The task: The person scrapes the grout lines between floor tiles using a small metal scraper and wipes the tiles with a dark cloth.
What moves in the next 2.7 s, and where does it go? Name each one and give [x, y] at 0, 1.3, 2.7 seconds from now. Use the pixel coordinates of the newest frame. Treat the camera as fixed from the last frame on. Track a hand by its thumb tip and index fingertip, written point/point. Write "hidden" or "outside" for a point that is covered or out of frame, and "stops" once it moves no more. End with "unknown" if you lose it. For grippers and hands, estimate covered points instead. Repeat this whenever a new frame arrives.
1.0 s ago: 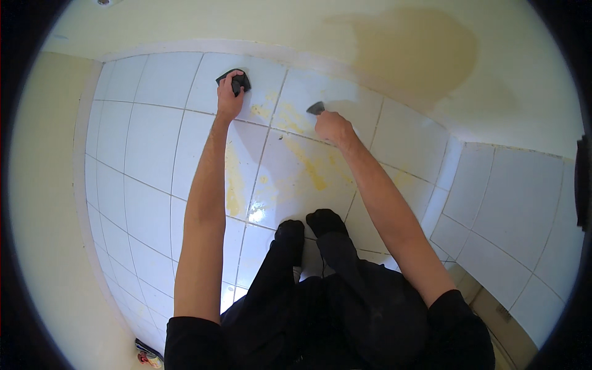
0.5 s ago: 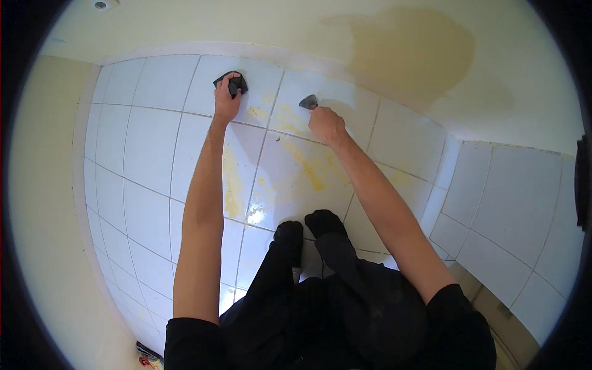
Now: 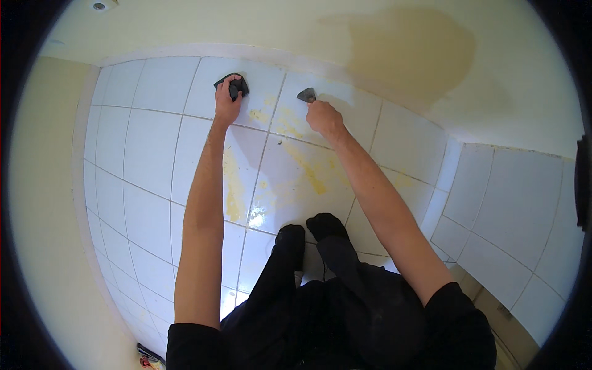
right hand: [310, 110]/[312, 114] [316, 101]/[316, 102] [308, 101]/[309, 103]

